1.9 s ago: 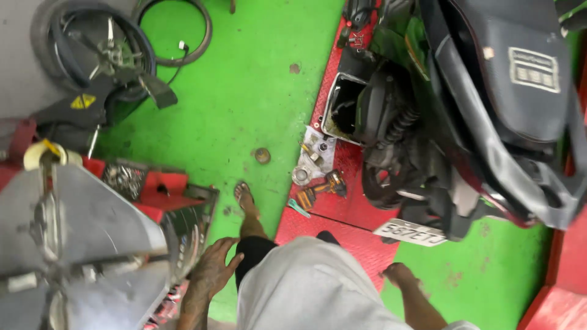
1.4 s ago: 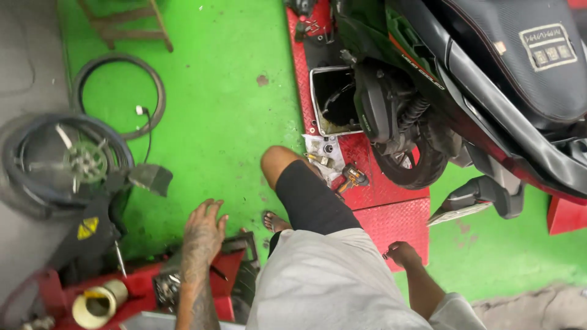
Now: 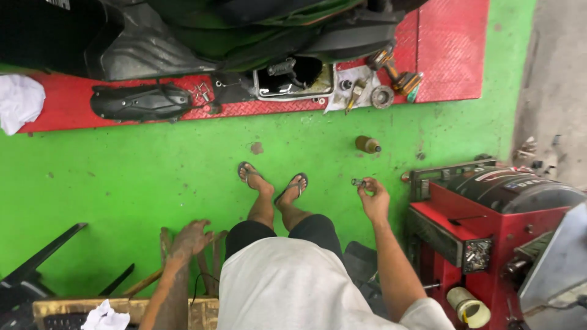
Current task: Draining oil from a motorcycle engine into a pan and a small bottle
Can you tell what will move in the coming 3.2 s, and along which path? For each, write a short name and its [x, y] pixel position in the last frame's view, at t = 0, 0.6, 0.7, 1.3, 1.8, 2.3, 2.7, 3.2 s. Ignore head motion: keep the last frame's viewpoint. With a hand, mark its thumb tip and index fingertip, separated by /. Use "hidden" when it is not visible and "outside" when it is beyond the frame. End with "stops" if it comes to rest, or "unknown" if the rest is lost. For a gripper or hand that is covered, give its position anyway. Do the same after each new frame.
green plastic bottle with red cap: [212, 109] [212, 109] [212, 109] [212, 109] [209, 108] [217, 113] [232, 122] [227, 126]
metal oil drain plug with spring: [361, 183] [318, 157] [317, 140] [297, 97] [300, 127] [286, 127] [248, 109] hidden
left hand: [213, 232]/[211, 222] [283, 157]/[277, 152] [280, 149]/[276, 145] [219, 124]/[216, 119] [219, 110]/[206, 104] [226, 118]/[216, 112] [244, 122]/[227, 113] [239, 126]/[223, 119]
right hand: [358, 185]/[362, 179] [318, 155]/[319, 149] [320, 138]/[320, 133] [299, 98]/[298, 86] [295, 127]/[295, 124] [288, 131]/[282, 125] [250, 112]/[246, 106] [234, 94]/[230, 92]

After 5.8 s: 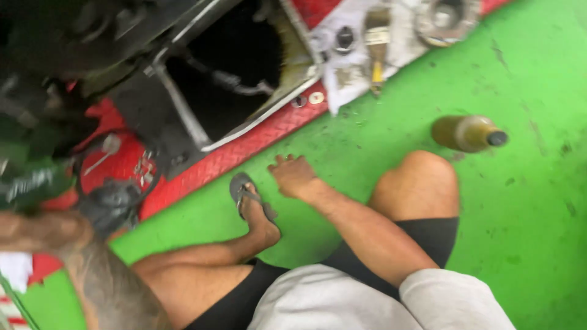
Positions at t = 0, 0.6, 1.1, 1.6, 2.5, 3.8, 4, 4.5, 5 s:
green plastic bottle with red cap: hidden outside [56, 215] [1, 278] [166, 151] [163, 131] [165, 132] [156, 130] [162, 131]
right hand: [285, 185]/[272, 173] [274, 191]/[263, 171] [262, 196]/[252, 179] [217, 111]/[203, 100] [206, 107]/[197, 94] [209, 106]/[194, 93] [209, 106]/[193, 92] [205, 105]/[187, 89] [205, 107]/[179, 77]

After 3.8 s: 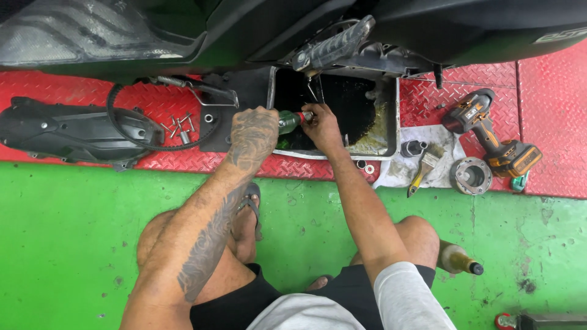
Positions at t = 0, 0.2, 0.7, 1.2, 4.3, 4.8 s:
right hand: [303, 124]/[302, 108] [303, 123]/[302, 107] [303, 121]/[302, 103] [305, 123]/[307, 92] unknown

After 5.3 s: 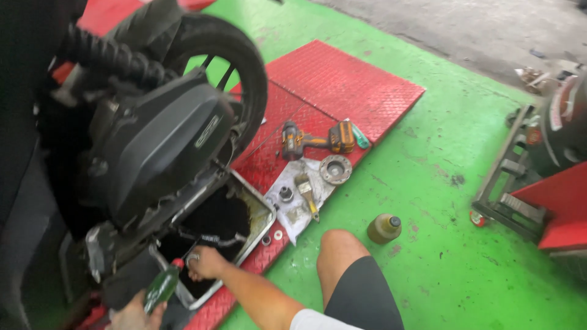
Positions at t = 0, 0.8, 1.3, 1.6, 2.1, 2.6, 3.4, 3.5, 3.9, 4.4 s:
green plastic bottle with red cap: [162, 287] [139, 300] [130, 308] [123, 310] [123, 316] outside outside stops
metal oil drain plug with spring: [193, 259] [203, 249] [199, 252] [196, 252] [192, 253] [185, 253] [181, 262] [180, 259] [187, 256] [199, 255]
left hand: [164, 295]/[153, 295] [161, 306]/[159, 304] [154, 310]/[153, 304] [150, 309]/[149, 304] [157, 312]/[149, 305] [173, 329]/[157, 328] outside outside outside [170, 329]/outside
right hand: [192, 260]/[188, 263] [205, 247]/[196, 246] [202, 259]/[192, 245] [200, 258]/[191, 246] [193, 261]/[184, 250] [187, 262]/[178, 252] [182, 271]/[174, 258] [186, 268]/[173, 256] [188, 264]/[183, 250] [202, 261]/[191, 252]

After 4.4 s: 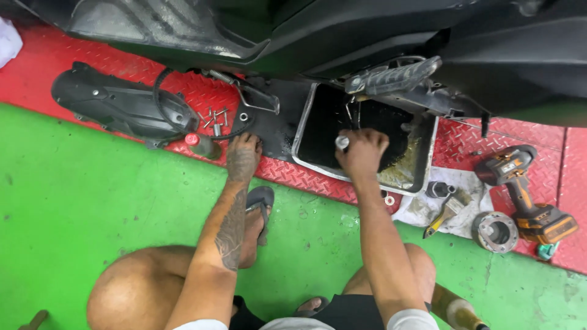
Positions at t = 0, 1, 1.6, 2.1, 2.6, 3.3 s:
metal oil drain plug with spring: [342, 142] [332, 161] [344, 194] [341, 186] [335, 182] [353, 170]
small mesh oil strainer: [270, 143] [317, 152] [341, 181] [341, 171] [332, 169] [351, 162]
left hand: [260, 148]/[257, 143] [311, 159]/[307, 148] [338, 186]/[338, 181] [332, 197]/[346, 167] [329, 193]/[332, 166] [302, 183]/[311, 148]
right hand: [337, 149]/[342, 133] [329, 171]/[337, 150] [348, 215]/[349, 168] [342, 201]/[349, 166] [337, 196]/[338, 162] [348, 181]/[355, 158]

